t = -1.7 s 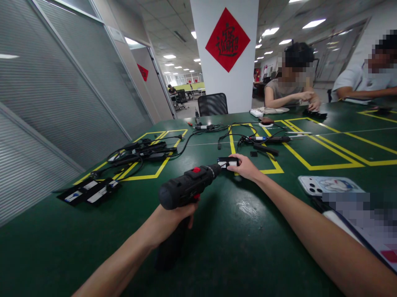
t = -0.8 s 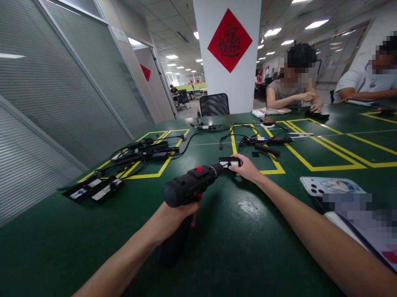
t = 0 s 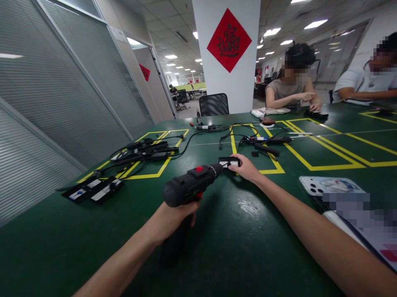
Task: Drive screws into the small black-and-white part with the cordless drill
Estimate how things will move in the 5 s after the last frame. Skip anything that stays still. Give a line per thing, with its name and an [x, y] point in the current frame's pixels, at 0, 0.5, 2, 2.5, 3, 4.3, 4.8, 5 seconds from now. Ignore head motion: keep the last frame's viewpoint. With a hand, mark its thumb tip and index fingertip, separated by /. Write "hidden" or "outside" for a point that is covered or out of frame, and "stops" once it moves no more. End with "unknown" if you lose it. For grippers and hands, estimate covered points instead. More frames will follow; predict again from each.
black and red cordless drill: [188, 186] [189, 186] [181, 185] [172, 187] [180, 199] [187, 194] stops
left hand: [201, 203]/[204, 202] [201, 203]/[202, 201] [194, 203]/[200, 193] [186, 202]/[193, 198] [188, 213]/[192, 211] [194, 212]/[190, 218] [194, 209]/[196, 205] [193, 209]/[195, 206]

